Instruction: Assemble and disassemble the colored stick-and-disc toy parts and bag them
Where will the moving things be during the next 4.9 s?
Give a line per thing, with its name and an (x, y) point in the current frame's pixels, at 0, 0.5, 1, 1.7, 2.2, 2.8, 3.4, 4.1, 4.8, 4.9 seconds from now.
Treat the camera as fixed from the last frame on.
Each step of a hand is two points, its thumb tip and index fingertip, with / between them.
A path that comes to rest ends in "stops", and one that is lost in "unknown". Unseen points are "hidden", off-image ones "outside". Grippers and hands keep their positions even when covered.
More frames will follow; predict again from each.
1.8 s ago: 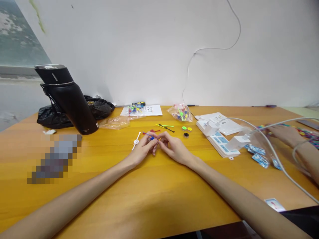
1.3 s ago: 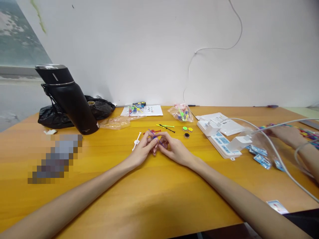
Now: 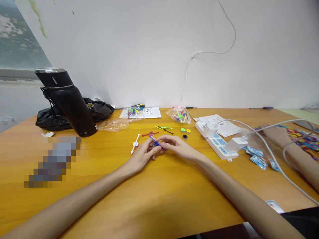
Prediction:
blue toy stick: (154, 141) (160, 151) (160, 153) (161, 153) (168, 148) (167, 128) (163, 127) stops
blue toy disc: (157, 144) (160, 152) (160, 153) (160, 153) (158, 146) (157, 145) (158, 146) (173, 133) (185, 124) (186, 124)
left hand: (161, 146)/(160, 146) (165, 154)/(164, 156) (165, 154)/(164, 156) (165, 153)/(163, 156) (162, 148)/(163, 153) (163, 147)/(163, 149) (163, 148)/(164, 150) (159, 142)/(160, 148) (157, 140)/(162, 147) (158, 141)/(163, 148)
right hand: (160, 144)/(154, 142) (164, 152)/(162, 152) (164, 153)/(159, 154) (164, 151)/(161, 154) (166, 147)/(167, 150) (171, 129)/(170, 128) (168, 135)/(161, 129) (157, 149)/(151, 142) (186, 118)/(183, 121) (186, 117)/(187, 122)

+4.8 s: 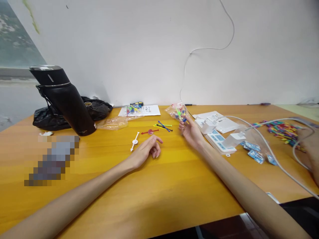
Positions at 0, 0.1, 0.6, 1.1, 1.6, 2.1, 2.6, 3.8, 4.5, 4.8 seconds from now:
blue toy disc: (184, 120) (185, 121) (188, 129) (190, 136) stops
left hand: (156, 137)/(162, 144) (157, 138)/(163, 145) (160, 141)/(164, 147) (160, 142)/(163, 148) (164, 154)/(167, 158) (163, 150)/(165, 155) (154, 137)/(154, 136) (158, 139)/(156, 140) (156, 138)/(156, 145) (156, 139)/(155, 146)
right hand: (185, 115)/(182, 117) (185, 114)/(186, 119) (186, 127)/(190, 130) (190, 129)/(192, 132) (161, 139)/(162, 141) (148, 128)/(145, 129) (152, 129)/(151, 130) (156, 140)/(152, 134) (156, 142)/(149, 137) (160, 140)/(152, 139)

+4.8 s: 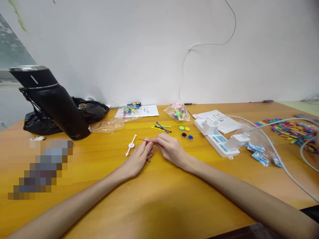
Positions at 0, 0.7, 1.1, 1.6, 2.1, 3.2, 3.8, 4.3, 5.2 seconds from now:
blue toy stick: (162, 127) (162, 127) (162, 127) (162, 127) (162, 127) (162, 127) (162, 127) (162, 127) (169, 130)
red toy stick: (146, 140) (151, 141) (159, 140) (155, 129) (157, 127) (155, 131) stops
red toy disc: (148, 142) (152, 144) (151, 145) (149, 146) (147, 147) (155, 144) (161, 133) (171, 129) hidden
left hand: (153, 143)/(152, 151) (156, 147)/(156, 152) (151, 139)/(152, 143) (154, 142)/(155, 142) (156, 145)/(157, 145) (154, 150)/(156, 139) (155, 154)/(163, 151) (155, 158)/(165, 160) (156, 161)/(166, 165)
right hand: (157, 144)/(149, 143) (153, 143)/(150, 145) (157, 133)/(156, 136) (159, 132)/(159, 131) (165, 132)/(157, 129) (154, 149)/(153, 146) (159, 138)/(159, 133) (171, 131)/(167, 128) (176, 134)/(174, 134)

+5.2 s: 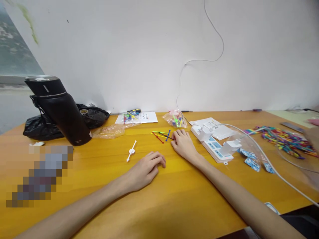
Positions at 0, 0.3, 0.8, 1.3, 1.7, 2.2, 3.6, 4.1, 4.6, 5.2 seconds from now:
blue toy stick: (168, 135) (165, 135) (162, 134) stops
white toy stick: (132, 151) (132, 151) (132, 151) (137, 151) (146, 155) (147, 152) (142, 156) (141, 157) (143, 158) (147, 163)
white toy disc: (132, 151) (132, 151) (132, 151) (134, 151) (142, 155) (147, 154) (145, 157) (144, 160) (144, 162) (145, 165)
left hand: (157, 166)/(166, 169) (157, 166)/(167, 169) (149, 160)/(158, 157) (138, 152)/(139, 152) (144, 157)/(147, 152) (149, 158)/(144, 149) (147, 156)/(147, 167) (149, 162)/(146, 171) (150, 166)/(151, 166) (151, 167)/(152, 167)
right hand: (175, 139)/(173, 140) (171, 140)/(165, 138) (169, 140)/(161, 136) (158, 148)/(159, 153) (154, 161)/(153, 157) (150, 160)/(149, 154) (150, 159)/(148, 159) (152, 161)/(148, 163) (148, 164)/(144, 161) (146, 165)/(146, 164)

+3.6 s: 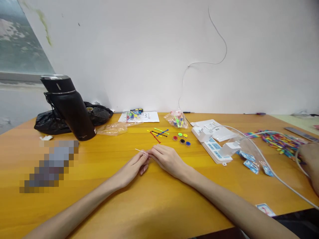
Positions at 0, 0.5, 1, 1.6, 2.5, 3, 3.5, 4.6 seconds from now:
white toy stick: (143, 152) (142, 153) (144, 155) (148, 158) (156, 161) (158, 153) (160, 142) (156, 138)
white toy disc: (146, 154) (145, 157) (145, 158) (146, 161) (147, 165) (147, 160) (148, 161) (145, 159)
left hand: (148, 153)/(147, 163) (149, 159)/(146, 167) (150, 162)/(151, 163) (151, 163)/(152, 163) (152, 168)/(152, 170) (150, 162)/(146, 168) (151, 163)/(147, 169) (148, 164)/(148, 160)
right hand: (150, 156)/(148, 156) (153, 158)/(149, 159) (149, 160)/(145, 157) (147, 160)/(147, 160) (148, 166)/(153, 166) (152, 153)/(153, 155) (163, 144)/(156, 141) (147, 166)/(142, 156)

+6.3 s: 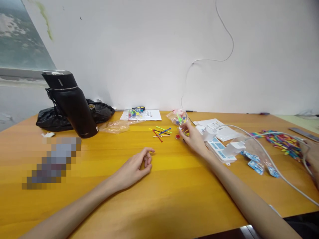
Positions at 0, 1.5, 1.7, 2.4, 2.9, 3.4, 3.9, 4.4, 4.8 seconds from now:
left hand: (150, 165)/(155, 155) (154, 165)/(155, 169) (148, 158)/(151, 162) (145, 153)/(148, 158) (145, 154)/(148, 159) (145, 155)/(148, 159) (145, 156)/(148, 160) (145, 156)/(149, 160) (150, 153)/(151, 144)
right hand: (181, 130)/(180, 128) (163, 150)/(170, 154) (162, 151)/(169, 154) (165, 151)/(168, 157) (170, 152)/(173, 158) (182, 143)/(180, 146) (188, 136)/(184, 134) (189, 135)/(185, 138) (177, 137)/(171, 137)

